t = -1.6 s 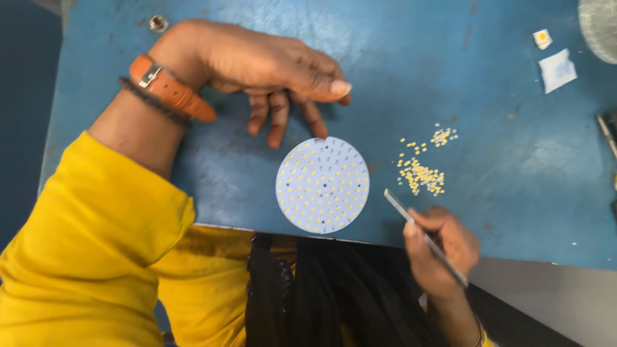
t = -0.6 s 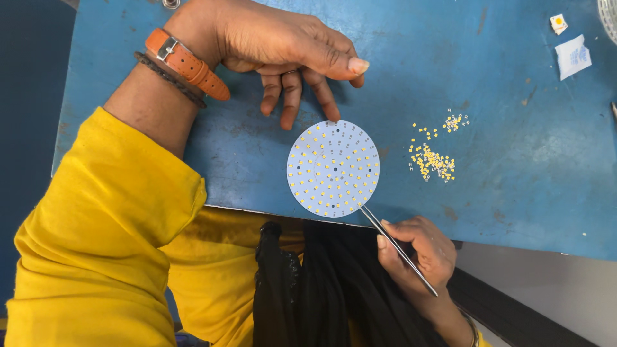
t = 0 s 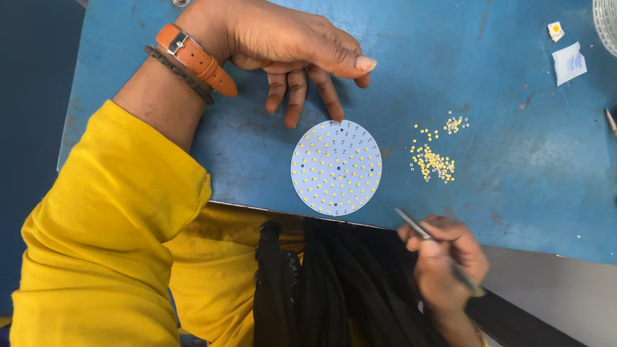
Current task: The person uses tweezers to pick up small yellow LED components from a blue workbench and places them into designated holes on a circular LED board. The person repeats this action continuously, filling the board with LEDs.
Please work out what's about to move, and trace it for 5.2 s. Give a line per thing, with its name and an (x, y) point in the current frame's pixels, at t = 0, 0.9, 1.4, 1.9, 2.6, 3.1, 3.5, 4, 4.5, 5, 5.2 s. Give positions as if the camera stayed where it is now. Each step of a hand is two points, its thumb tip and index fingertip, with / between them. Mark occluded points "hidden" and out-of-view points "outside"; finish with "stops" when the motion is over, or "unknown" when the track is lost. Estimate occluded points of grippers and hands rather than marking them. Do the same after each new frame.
metal tweezers: (439, 251) (477, 191) (435, 196) (440, 200) (407, 217) (445, 204) (446, 202) (438, 200) (441, 198) (442, 199) (444, 203)
round white LED board: (336, 168) (345, 115) (338, 137) (337, 138) (341, 135) (342, 142) stops
left hand: (361, 62)/(354, 79) outside/(341, 3) (327, 13)/(342, 38) (325, 15)/(336, 51) (337, 9)/(335, 42) (334, 24)/(344, 53) (336, 30)/(344, 55) stops
right hand: (423, 237)/(423, 232) (467, 174)/(458, 174) (418, 183)/(426, 173) (423, 186)/(429, 177) (386, 204)/(392, 194) (426, 184)/(436, 176) (423, 183)/(433, 173) stops

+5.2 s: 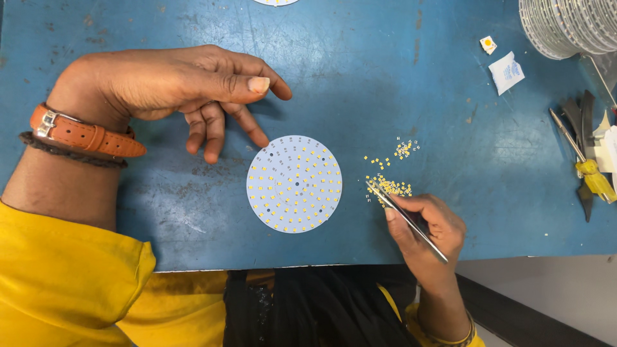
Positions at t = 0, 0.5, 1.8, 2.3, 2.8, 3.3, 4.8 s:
metal tweezers: (411, 224) (403, 219) (410, 197) (407, 197) (419, 239) (443, 255) (395, 244)
round white LED board: (294, 184) (295, 184) (295, 184) (298, 188) (316, 202) (301, 216) (301, 216)
left hand: (260, 86)/(286, 96) (262, 85)/(284, 95) (260, 76)/(290, 83) (272, 100)/(303, 100) (316, 141)/(332, 125) (272, 88)/(293, 93) (283, 61)/(328, 63)
right hand: (387, 207)/(394, 195) (384, 209)/(392, 196) (392, 185)/(402, 172) (389, 184)/(397, 172) (396, 236)/(399, 225) (438, 250)/(426, 252) (372, 242)/(375, 229)

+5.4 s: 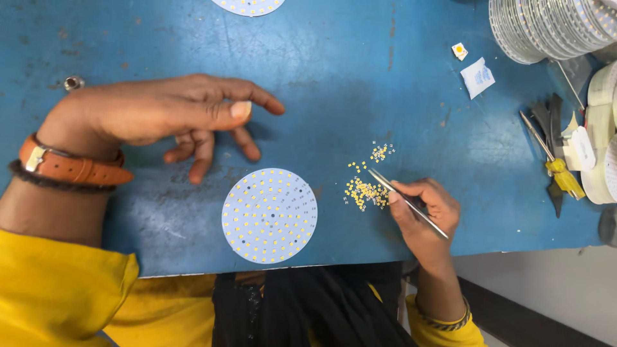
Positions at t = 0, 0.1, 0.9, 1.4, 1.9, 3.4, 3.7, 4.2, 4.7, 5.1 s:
metal tweezers: (409, 203) (404, 204) (405, 216) (374, 244) (370, 236) (405, 212) (389, 252) (379, 249) (410, 230) (398, 205)
round white LED board: (270, 216) (270, 216) (273, 212) (274, 237) (276, 237) (282, 237) stops
tiny yellow LED chip: hidden hidden hidden hidden hidden (359, 180) (332, 240) (325, 236) hidden hidden
left hand: (249, 109)/(281, 106) (251, 114)/(282, 113) (262, 135)/(293, 130) (308, 156)/(321, 150) (315, 156)/(325, 150) (285, 162)/(309, 152) (297, 155)/(312, 148) (296, 155)/(312, 147) (277, 171)/(303, 158) (278, 177)/(305, 159)
right hand: (391, 191)/(397, 184) (386, 195)/(392, 186) (381, 208)/(387, 196) (352, 248)/(354, 232) (352, 242)/(347, 226) (383, 205)/(387, 194) (367, 254)/(368, 240) (358, 251)/(362, 239) (388, 224)/(387, 212) (376, 197)/(386, 188)

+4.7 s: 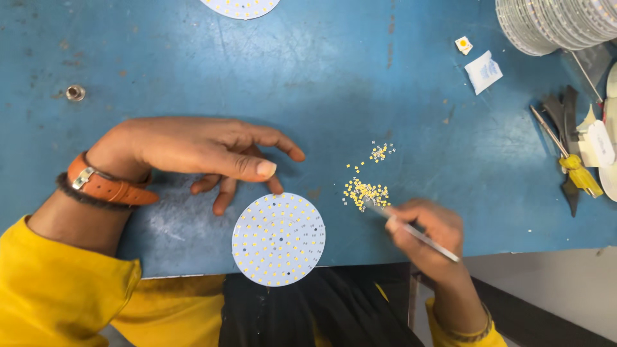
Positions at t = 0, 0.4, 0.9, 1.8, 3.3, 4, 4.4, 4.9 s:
metal tweezers: (413, 231) (400, 205) (401, 205) (386, 237) (390, 252) (393, 262) (362, 298) (389, 273)
tiny yellow LED chip: hidden hidden hidden hidden (350, 216) (350, 225) (323, 257) hidden
left hand: (270, 173)/(301, 159) (272, 179)/(303, 160) (273, 180)/(303, 159) (296, 153)/(310, 142) (272, 170)/(297, 150) (280, 155)/(299, 145) (281, 151)/(295, 139) (268, 165)/(296, 148)
right hand: (390, 224)/(389, 213) (378, 197)/(388, 188) (383, 199)/(391, 189) (368, 226)/(373, 219) (371, 241)/(381, 234) (372, 249)/(379, 242) (342, 282)/(353, 278) (369, 259)/(379, 253)

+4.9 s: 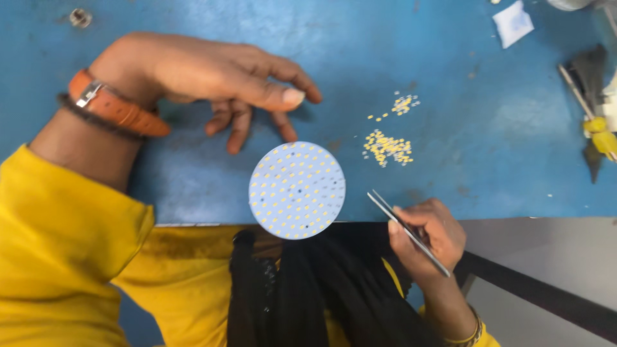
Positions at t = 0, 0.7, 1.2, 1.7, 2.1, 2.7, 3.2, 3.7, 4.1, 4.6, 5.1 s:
metal tweezers: (409, 233) (416, 209) (391, 243) (375, 264) (373, 261) (406, 245) (449, 185) (439, 184) (444, 183) (398, 227) (440, 210)
tiny yellow LED chip: hidden (378, 169) (340, 216) hidden hidden hidden hidden hidden hidden hidden hidden
tiny yellow LED chip: hidden hidden hidden hidden hidden hidden hidden hidden (398, 152) (339, 211) hidden
left hand: (291, 102)/(315, 98) (285, 107)/(314, 101) (298, 100)/(315, 98) (297, 100)/(314, 97) (297, 99)/(313, 94) (285, 108)/(312, 101) (285, 112)/(308, 107) (284, 117)/(304, 111) (275, 115)/(302, 110) (291, 106)/(311, 98) (280, 113)/(309, 106)
right hand: (387, 219)/(398, 213) (397, 196)/(406, 190) (365, 235)/(374, 224) (356, 251)/(370, 247) (351, 249)/(364, 246) (383, 230)/(396, 224) (427, 176)/(432, 167) (417, 177)/(426, 163) (422, 180)/(428, 167) (373, 228)/(373, 212) (413, 203)/(421, 193)

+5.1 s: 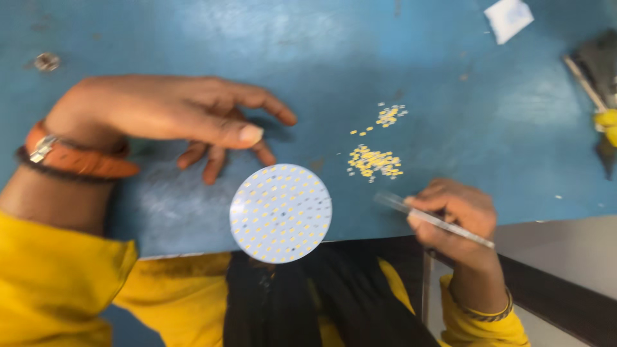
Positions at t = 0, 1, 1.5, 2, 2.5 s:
metal tweezers: (436, 222) (373, 253) (377, 249) (443, 213) (430, 222)
left hand: (252, 142)/(291, 123) (269, 130)/(299, 116) (269, 130)/(298, 113) (247, 142)/(287, 123) (249, 145)/(286, 125)
right hand: (408, 215)/(415, 204) (349, 247)/(358, 233) (353, 243)/(360, 230) (420, 198)/(428, 191) (406, 212)/(413, 199)

